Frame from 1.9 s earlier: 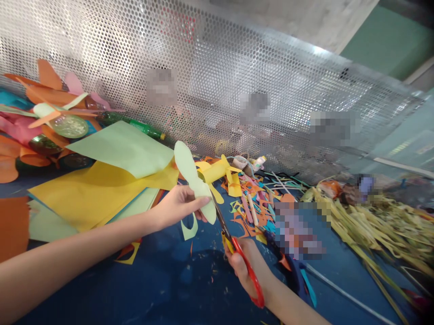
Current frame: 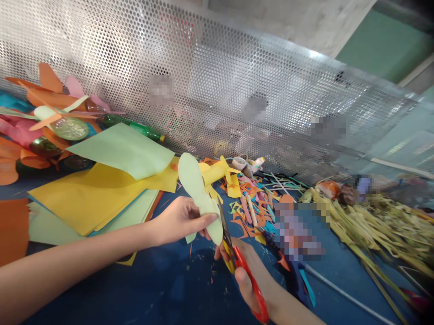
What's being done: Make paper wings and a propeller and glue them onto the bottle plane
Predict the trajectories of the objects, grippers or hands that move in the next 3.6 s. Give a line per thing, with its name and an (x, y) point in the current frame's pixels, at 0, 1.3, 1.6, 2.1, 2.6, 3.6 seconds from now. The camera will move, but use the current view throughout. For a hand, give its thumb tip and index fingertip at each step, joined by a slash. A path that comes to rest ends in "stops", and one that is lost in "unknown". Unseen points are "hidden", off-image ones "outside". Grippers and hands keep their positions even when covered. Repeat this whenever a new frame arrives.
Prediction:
light green paper propeller: (201, 198) (202, 197) (202, 201) stops
left hand: (217, 218)/(217, 232) (215, 211)/(215, 219) (215, 208)/(215, 218) (212, 212)/(210, 223) (211, 214)/(213, 221) (214, 215)/(215, 225)
right hand: (240, 273)/(223, 265) (238, 269)/(233, 270) (237, 267)/(229, 266) (240, 271)/(222, 263) (238, 268)/(220, 263) (238, 268)/(232, 269)

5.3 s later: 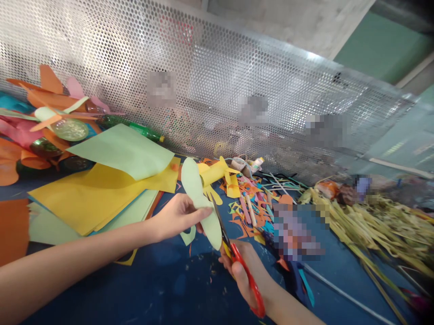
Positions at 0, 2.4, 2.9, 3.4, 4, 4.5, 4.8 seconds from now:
light green paper propeller: (201, 202) (203, 205) (203, 206) (202, 200) (179, 194) (189, 214) (187, 207)
red and yellow scissors: (231, 246) hidden hidden (236, 231) (226, 216) (222, 208) (223, 207)
left hand: (213, 211)/(214, 224) (213, 215)/(213, 225) (212, 214)/(210, 225) (212, 208)/(209, 222) (185, 197)/(187, 209) (195, 214)/(206, 217) (194, 212)/(195, 222)

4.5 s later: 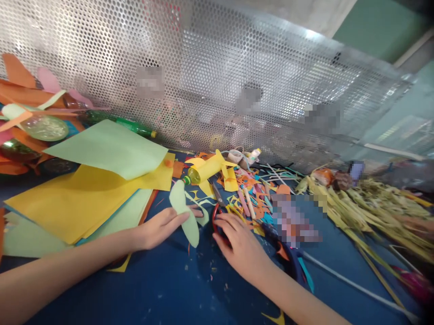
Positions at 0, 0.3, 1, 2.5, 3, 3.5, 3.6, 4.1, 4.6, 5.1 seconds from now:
light green paper propeller: (184, 213) (183, 206) (186, 205) (199, 258) (203, 251) (202, 258) (203, 259) (205, 252) (205, 248) (197, 251)
dark blue hot glue gun: (280, 246) (280, 246) (280, 246) (279, 243) (282, 245) (290, 246) (298, 249) (262, 221) (244, 225) (235, 263)
left hand: (191, 213)/(203, 215) (191, 211)/(192, 221) (190, 208)/(187, 194) (188, 247)/(200, 244) (189, 249)/(200, 246) (194, 257)/(204, 258) (195, 258)/(204, 259) (192, 252)/(205, 249) (194, 253)/(202, 251) (203, 315)/(203, 266)
right hand: (217, 233)/(214, 221) (217, 230)/(215, 214) (262, 203)/(262, 207) (272, 232)/(289, 246) (278, 249)/(296, 271) (292, 254)/(296, 263) (298, 254)/(303, 268) (259, 228)/(259, 230) (241, 241)/(236, 241) (235, 281)/(229, 282)

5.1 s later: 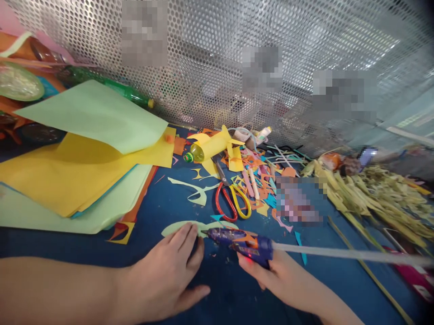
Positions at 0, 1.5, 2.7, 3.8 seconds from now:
light green paper propeller: (200, 228) (201, 228) (207, 236) (207, 236)
dark blue hot glue gun: (244, 244) (238, 248) (261, 227) (255, 221)
bottle plane with yellow paper wings: (212, 146) (212, 146) (212, 146) (199, 131)
left hand: (206, 286)/(205, 242) (209, 299)/(203, 247) (205, 230)/(200, 230) (194, 142)/(193, 145)
right hand: (239, 259)/(233, 258) (234, 261)/(224, 240) (251, 235)/(248, 250) (247, 227)/(235, 230)

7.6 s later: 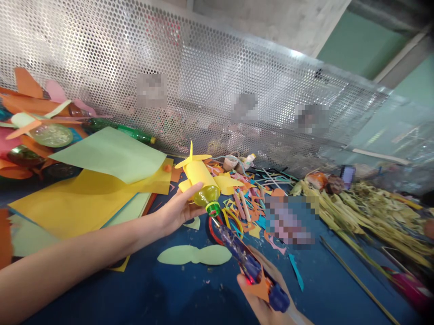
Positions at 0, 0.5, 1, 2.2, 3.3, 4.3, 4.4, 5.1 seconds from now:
light green paper propeller: (195, 255) (195, 255) (195, 255) (192, 254) (190, 248) (193, 245) (192, 228) (171, 227)
dark blue hot glue gun: hidden (264, 248) (282, 246) (262, 245) (262, 245) (262, 245) (262, 245) hidden
bottle plane with yellow paper wings: (200, 178) (195, 175) (180, 177) (181, 181) (195, 199) (196, 197) (192, 189) (206, 197)
left hand: (203, 185)/(204, 183) (198, 183)/(197, 179) (184, 185)/(182, 181) (180, 189)/(185, 186) (194, 210)/(197, 199) (195, 206)/(199, 199) (190, 197)/(198, 201) (181, 206)/(184, 170)

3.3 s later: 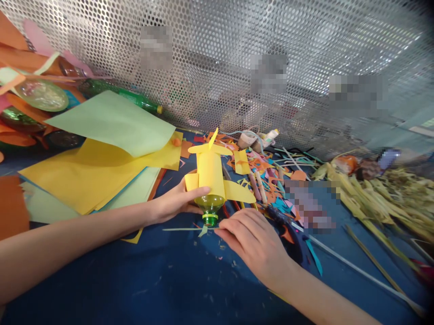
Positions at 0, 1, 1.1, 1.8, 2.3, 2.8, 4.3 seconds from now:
light green paper propeller: (204, 229) (208, 226) (207, 209) (183, 206) (178, 213) (198, 178) (175, 156)
bottle plane with yellow paper wings: (210, 177) (212, 175) (207, 166) (224, 176) (226, 184) (245, 169) (213, 169)
left hand: (210, 189)/(211, 177) (211, 185)/(214, 178) (204, 174)/(213, 179) (196, 185)/(198, 143) (194, 165)/(204, 155) (177, 142)/(208, 155) (182, 153)/(188, 152)
right hand: (221, 230)/(221, 230) (212, 242)/(225, 220) (220, 232)/(233, 209) (258, 183)/(256, 170) (251, 185)/(250, 169) (268, 174)/(261, 164) (238, 198)/(245, 171)

